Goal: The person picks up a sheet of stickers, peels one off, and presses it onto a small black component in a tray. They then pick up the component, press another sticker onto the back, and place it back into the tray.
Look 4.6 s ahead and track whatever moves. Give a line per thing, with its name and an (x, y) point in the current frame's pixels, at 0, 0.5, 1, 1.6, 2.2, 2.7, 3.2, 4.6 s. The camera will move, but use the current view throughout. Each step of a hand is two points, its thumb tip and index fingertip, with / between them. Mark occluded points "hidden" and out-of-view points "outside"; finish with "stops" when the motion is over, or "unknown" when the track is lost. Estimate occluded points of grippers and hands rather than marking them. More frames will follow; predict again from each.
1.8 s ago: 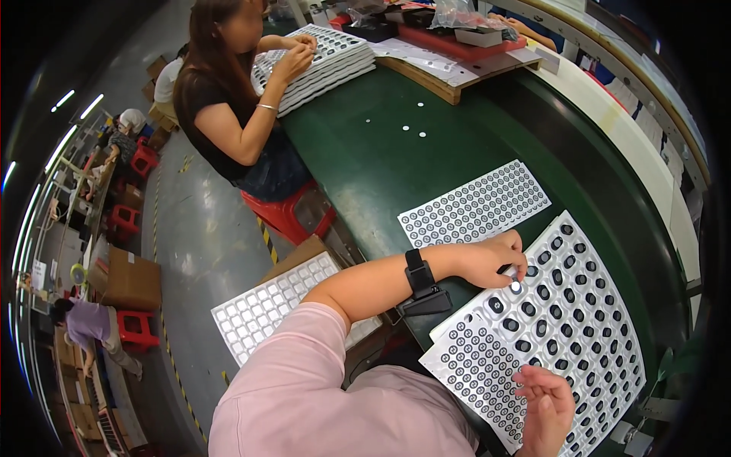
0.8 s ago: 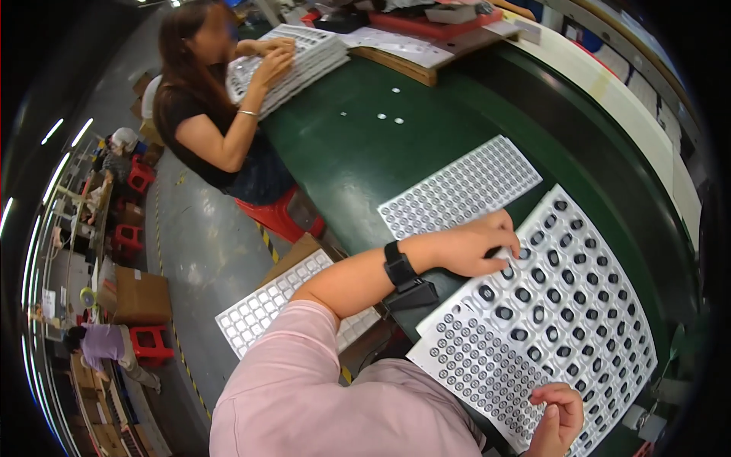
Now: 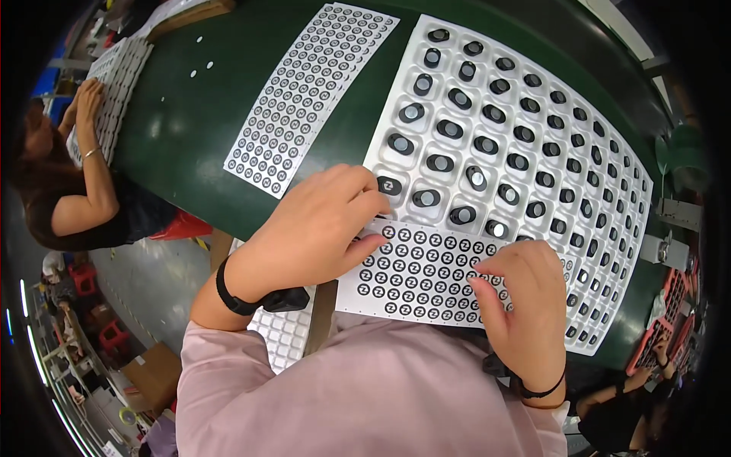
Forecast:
white sheet of round black stickers: (459, 278) (470, 283) (464, 285) (463, 287) (462, 287) (461, 289) (478, 319) (468, 296)
left hand: (372, 238)/(382, 218) (372, 255)/(377, 244) (384, 259)/(384, 254) (389, 269)/(389, 266) (391, 269)/(394, 268) (396, 268)/(396, 271) (381, 337)/(384, 330) (405, 278)/(403, 276)
right hand: (478, 282)/(487, 269) (421, 269)/(428, 257) (415, 268)/(424, 260) (419, 279)/(421, 276) (418, 280)/(419, 273) (419, 282)/(420, 277) (423, 337)/(419, 340) (440, 285)/(441, 284)

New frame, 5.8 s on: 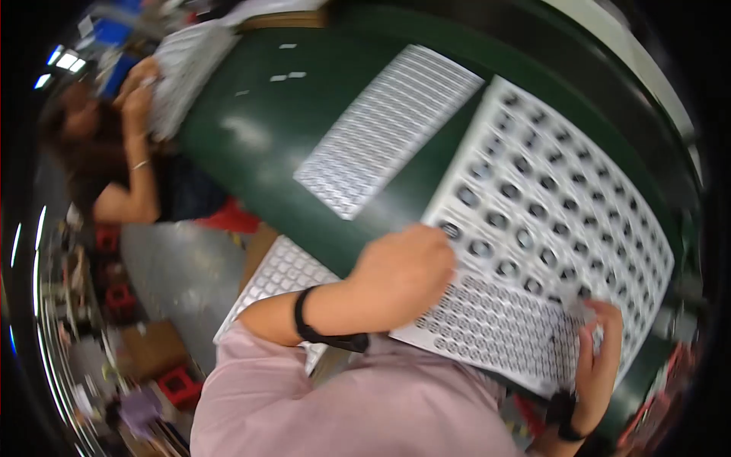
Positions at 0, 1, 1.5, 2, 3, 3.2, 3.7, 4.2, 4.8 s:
small black oval component: (480, 248) (529, 280) (527, 346) (514, 329) (498, 308) stops
left hand: (442, 276)/(443, 269) (517, 294)/(517, 272) (526, 349)/(525, 339) (501, 342)/(512, 324) (483, 318)/(501, 293) (482, 317)/(503, 295) (473, 314)/(497, 294) (482, 314)/(504, 295) (481, 313)/(503, 294)
right hand: (586, 331)/(593, 324) (614, 307)/(615, 275) (554, 329)/(566, 283) (542, 318)/(561, 278) (520, 312)/(521, 311) (514, 311)/(516, 311) (510, 314)/(514, 312) unknown

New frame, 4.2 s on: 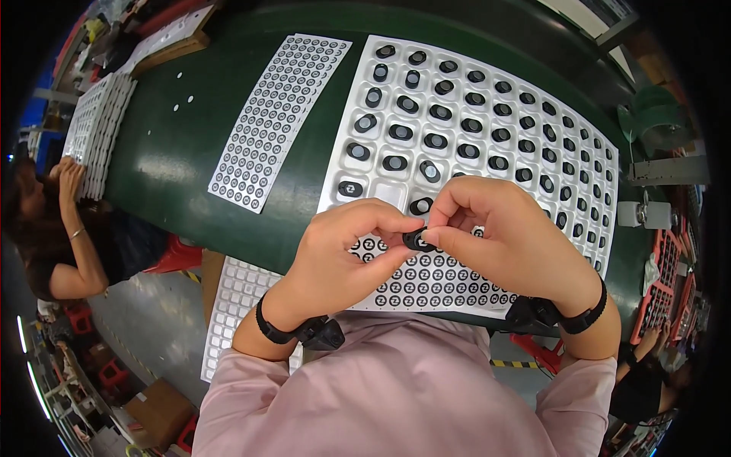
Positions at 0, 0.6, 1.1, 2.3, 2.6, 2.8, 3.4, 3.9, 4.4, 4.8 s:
small black oval component: (419, 240) (418, 240) (416, 239) (422, 239) (364, 197) (384, 196) stops
round black logo sticker: (421, 242) (421, 242) (418, 239) (424, 238) (365, 197) (386, 196) (386, 197) (386, 197) hidden hidden
left hand: (405, 252)/(417, 224) (404, 251)/(416, 224) (400, 250)/(412, 223) (404, 250)/(414, 222) (357, 213)/(363, 188) (368, 209)/(378, 185) (379, 208)/(381, 190) (379, 210)/(380, 191) (379, 236)/(390, 206) (388, 251)/(397, 206)

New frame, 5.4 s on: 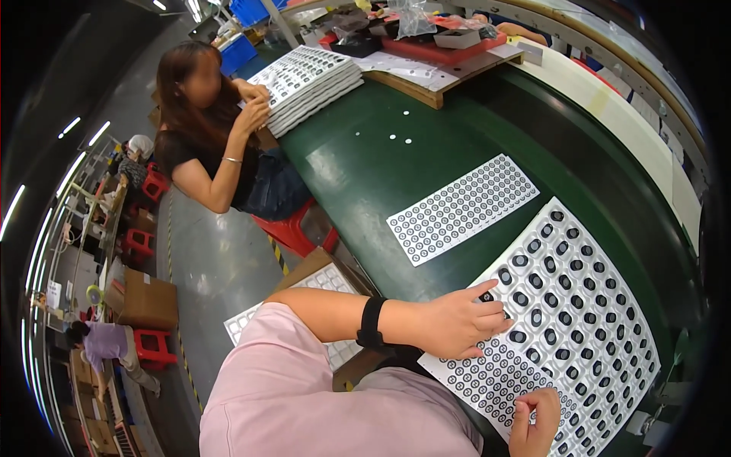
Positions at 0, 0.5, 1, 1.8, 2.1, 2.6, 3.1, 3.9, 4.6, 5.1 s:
white sheet of round black stickers: (497, 386) (497, 386) (497, 389) (501, 412) (498, 434) (503, 397) (510, 408) (513, 411) (511, 415) (518, 405)
left hand: (474, 358)/(511, 323) (471, 358)/(497, 335) (451, 331)/(459, 314) (442, 356)/(445, 347) (458, 374)/(462, 364) (493, 361)/(500, 354) (494, 373)/(505, 365) (492, 375)/(495, 372) (499, 382)/(498, 383) (492, 364)/(499, 358)
right hand: (521, 404)/(522, 401) (519, 398)/(529, 388) (520, 393)/(539, 372) (550, 437)/(563, 431) outside (533, 417)/(554, 397) (508, 384)/(517, 373) (504, 388)/(518, 388) (505, 392)/(515, 394) (505, 387)/(514, 384)

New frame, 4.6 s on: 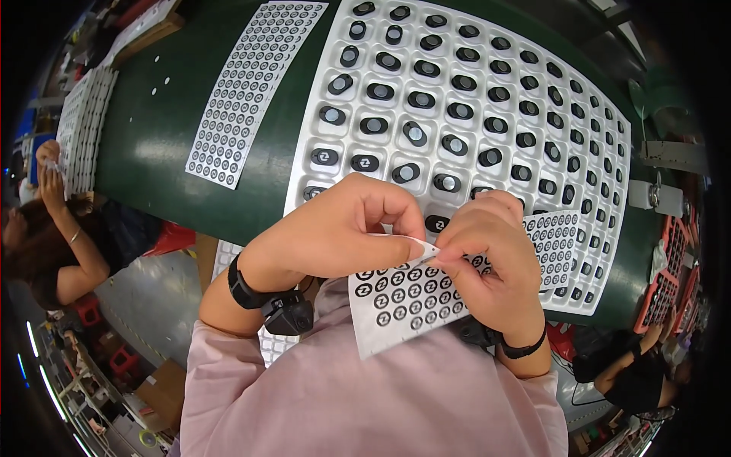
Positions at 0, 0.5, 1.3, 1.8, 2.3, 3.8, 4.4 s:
white sheet of round black stickers: (471, 274) (473, 251) stops
small black oval component: (405, 173) (405, 173) (417, 199) (425, 203) (423, 200) (420, 197) (418, 194)
round black logo sticker: hidden (423, 234) (460, 242) (434, 205) (429, 202) (425, 199) hidden
left hand: (416, 253)/(415, 254) (396, 227)/(398, 216) (403, 215)/(408, 185) (409, 220)/(417, 181) (406, 214)/(415, 180) (403, 213)/(410, 181) (399, 209)/(409, 180)
right hand: (437, 256)/(448, 257) (436, 245)/(441, 238) (456, 248)/(470, 233) (445, 198)/(446, 199) (441, 198)/(445, 201) (433, 199)/(447, 195) (424, 196)/(430, 195)

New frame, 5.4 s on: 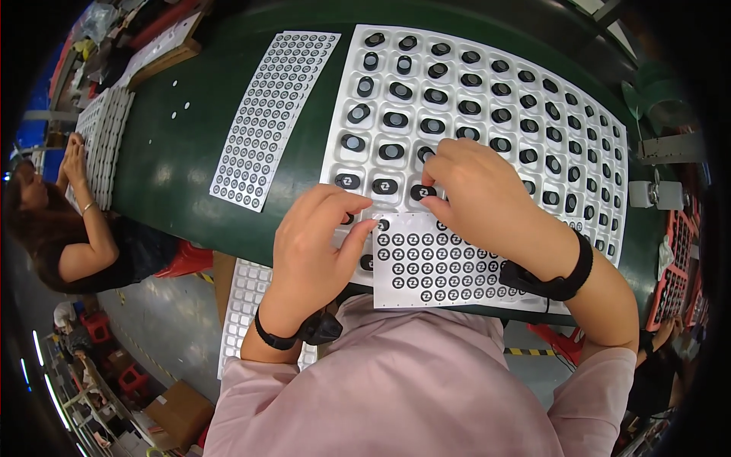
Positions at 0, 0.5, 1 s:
left hand: (369, 224)/(365, 202) (411, 230)/(420, 212) (425, 234)/(430, 225)
right hand: (436, 198)/(439, 182) (484, 238)/(492, 230) (459, 240)/(471, 236)

